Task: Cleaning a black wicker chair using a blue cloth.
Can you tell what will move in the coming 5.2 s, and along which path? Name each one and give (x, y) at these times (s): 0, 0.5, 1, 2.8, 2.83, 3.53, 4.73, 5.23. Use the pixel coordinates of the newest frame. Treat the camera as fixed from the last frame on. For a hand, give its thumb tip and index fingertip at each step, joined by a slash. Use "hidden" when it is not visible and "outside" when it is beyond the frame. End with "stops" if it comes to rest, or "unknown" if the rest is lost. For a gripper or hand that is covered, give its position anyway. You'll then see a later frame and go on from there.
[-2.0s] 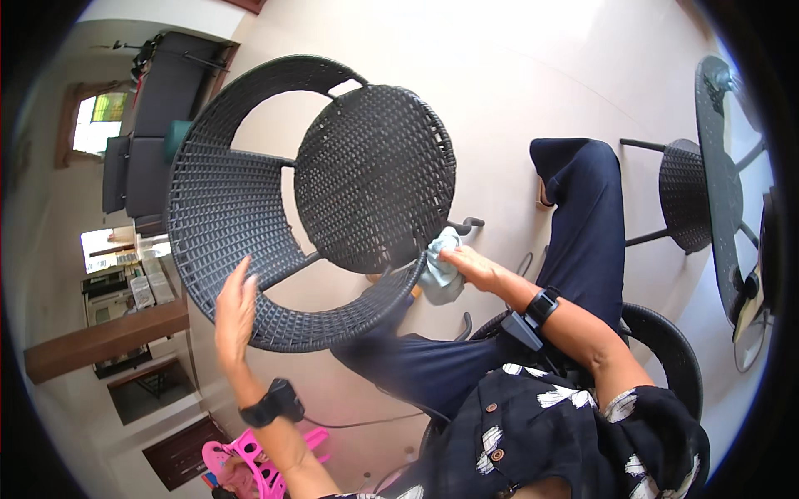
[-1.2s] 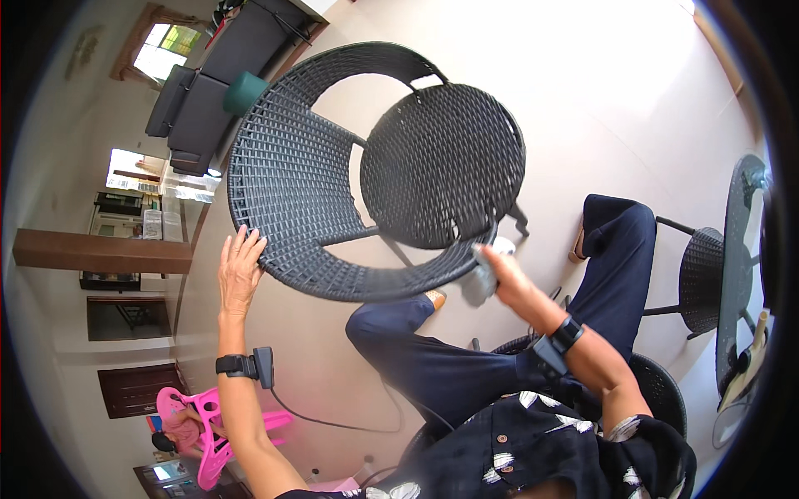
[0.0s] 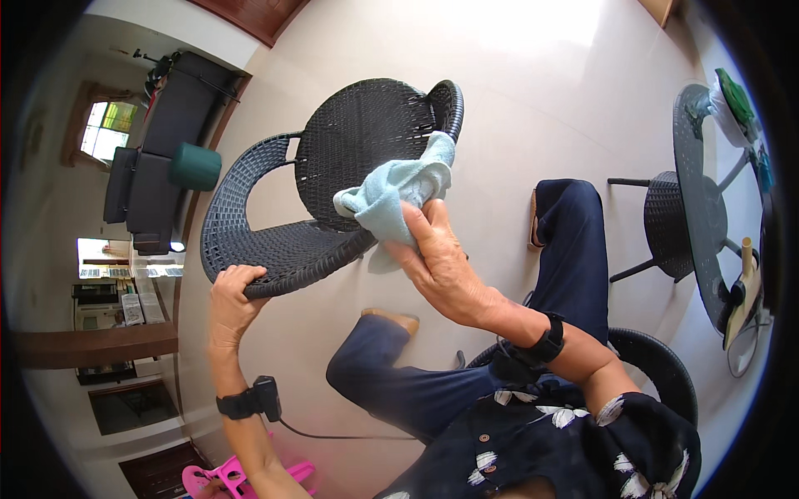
black wicker chair: (331, 187) (324, 226) (336, 205) (355, 223) (354, 220) (345, 204) (335, 182) (324, 179)
light blue cloth: (397, 193) (387, 184) (411, 208) (414, 246) (411, 245) (471, 267) (420, 138) (384, 184)
left hand: (276, 291)/(263, 271) (307, 347)/(283, 349) (330, 344)/(316, 312) (316, 355)/(310, 340) (315, 360)/(308, 344) (313, 358)/(311, 344) (340, 252)/(298, 202) (285, 302)/(270, 293)
right hand: (396, 240)/(389, 196) (397, 252)/(401, 209) (384, 248)/(377, 220) (398, 276)/(403, 272) (399, 276)/(403, 271) (454, 280)/(458, 281) (399, 165)/(401, 155) (360, 238)/(353, 214)

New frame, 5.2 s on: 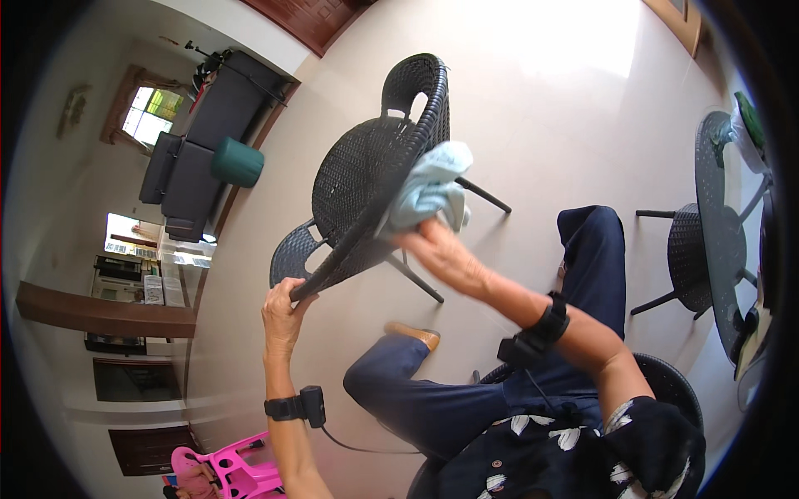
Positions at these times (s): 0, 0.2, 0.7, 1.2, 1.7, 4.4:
black wicker chair: (372, 181) (391, 187) (434, 180) (435, 184) (438, 182) (278, 269)
light blue cloth: (429, 190) (444, 240) (539, 128) (487, 329) (533, 297) (365, 355)
left hand: (318, 293)/(305, 282) (373, 302)/(356, 288) (525, 279)/(500, 209) (441, 343)/(442, 302) (449, 337)/(445, 294) (186, 305)/(201, 301)
right hand: (402, 237)/(397, 215) (407, 307)/(403, 276) (532, 170)/(521, 175) (466, 363)/(449, 334) (487, 335)/(470, 318) (372, 350)/(351, 341)

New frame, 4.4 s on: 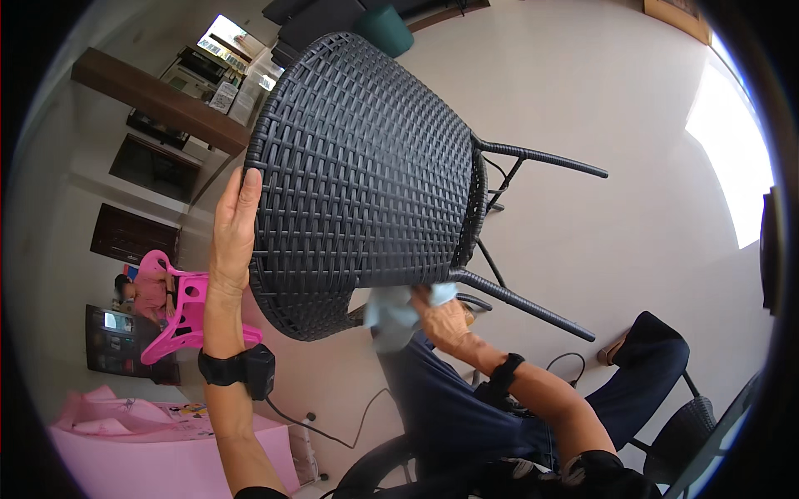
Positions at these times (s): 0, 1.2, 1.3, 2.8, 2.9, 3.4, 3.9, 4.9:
light blue cloth: (399, 312) (480, 258) (484, 261) (495, 218) (484, 217) (489, 250) (508, 234) (529, 122)
left hand: (252, 169)/(273, 169) (238, 144)/(247, 140) (240, 144)/(248, 141) (236, 143)/(235, 135) (238, 139)/(240, 134) (232, 142)/(224, 143) (236, 141)/(242, 137) (216, 146)/(204, 150)
right hand: (408, 311)/(396, 291) (466, 296)/(465, 258) (474, 296)/(475, 259) (509, 227)/(501, 210) (483, 224)/(479, 211) (499, 262)/(493, 253) (526, 233)/(512, 216) (532, 137)/(528, 109)

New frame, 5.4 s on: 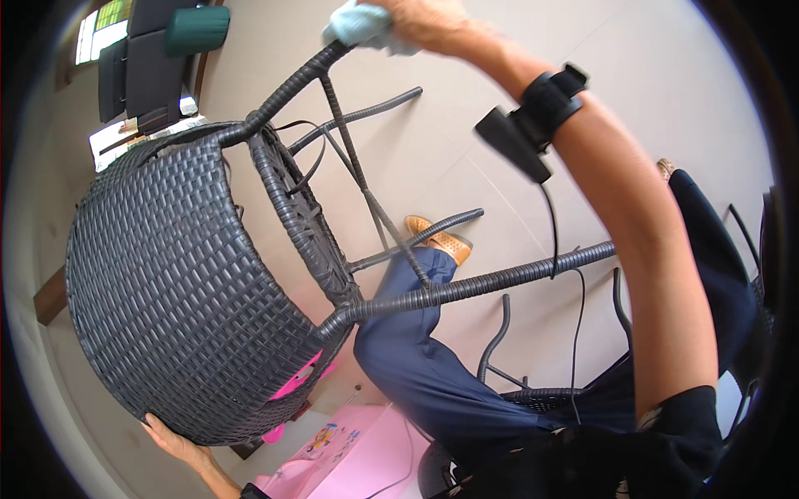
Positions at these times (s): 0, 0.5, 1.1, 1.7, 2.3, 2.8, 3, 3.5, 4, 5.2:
black wicker chair: (243, 268) (232, 264) (228, 258) (232, 262) (232, 267) (233, 270) (236, 264) (245, 266) (249, 282) (289, 234)
light blue cloth: (365, 26) (567, 22) (359, 199) (354, 214) (325, 193) (330, 187) (359, 225) (339, 107) (391, 201) (560, 255)
left hand: (142, 416)/(138, 401) (143, 416)/(138, 404) (142, 417)/(137, 403) (141, 419)/(137, 407) (138, 422)/(138, 408) (141, 420)/(137, 405) (141, 418)/(137, 408) (143, 409)/(132, 391) (143, 396)/(136, 376) (345, 358)/(333, 346)
right hand: (386, 26)/(373, 4) (575, 19)/(576, 20) (311, 153)/(322, 131) (302, 182)/(284, 165) (273, 149)/(283, 147) (275, 141)/(283, 147) (300, 184)/(311, 185) (335, 114)/(339, 85) (421, 247)/(403, 245) (560, 238)/(563, 207)

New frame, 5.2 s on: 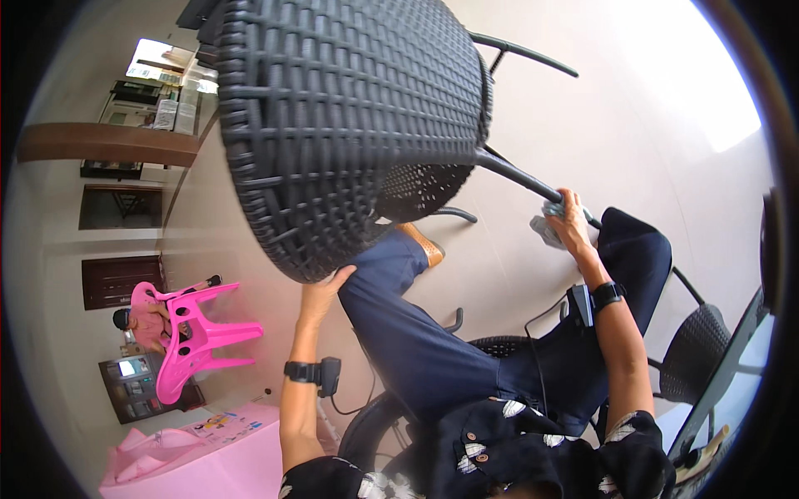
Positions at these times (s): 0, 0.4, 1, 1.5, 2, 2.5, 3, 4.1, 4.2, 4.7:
black wicker chair: (381, 125) (436, 124) (431, 139) (381, 178) (397, 160) (395, 164) (403, 152) (399, 156) (398, 156) (406, 149)
light blue cloth: (548, 226) (569, 226) (612, 201) (599, 177) (605, 180) (606, 184) (606, 187) (609, 179) stops
left hand: (347, 267)/(340, 251) (387, 279)/(387, 262) (410, 335)/(405, 316) (363, 323)/(356, 296) (348, 337)/(324, 273) (319, 293)/(309, 233) (328, 300)/(313, 228) (331, 296)/(320, 229) (332, 297)/(320, 230) (341, 293)/(325, 225)
right hand: (550, 213)/(556, 190) (570, 207)/(578, 194) (615, 176)/(622, 158) (600, 154)/(603, 129) (607, 154)/(613, 129) (609, 162)/(615, 137) (615, 170)/(620, 143) (620, 166)/(623, 137) stops

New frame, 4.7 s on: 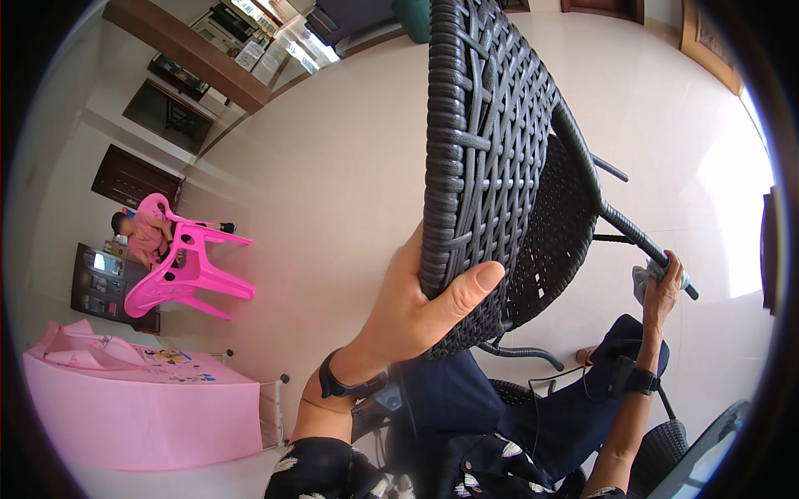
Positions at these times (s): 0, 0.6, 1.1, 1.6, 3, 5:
black wicker chair: (518, 187) (498, 190) (544, 200) (525, 183) (558, 164) (575, 167)
light blue cloth: (644, 281) (648, 278) (645, 265) (570, 134) (591, 195) (525, 319)
left hand: (497, 269)/(488, 209) (502, 161)/(459, 84) (471, 150)/(432, 75) (473, 169)/(430, 80) (528, 172)/(490, 71) (535, 105)/(515, 50)
right hand: (658, 276)/(669, 251) (655, 280)/(668, 254) (656, 259)/(662, 229) (556, 167)/(583, 107) (557, 240)/(596, 183) (509, 350)/(497, 347)

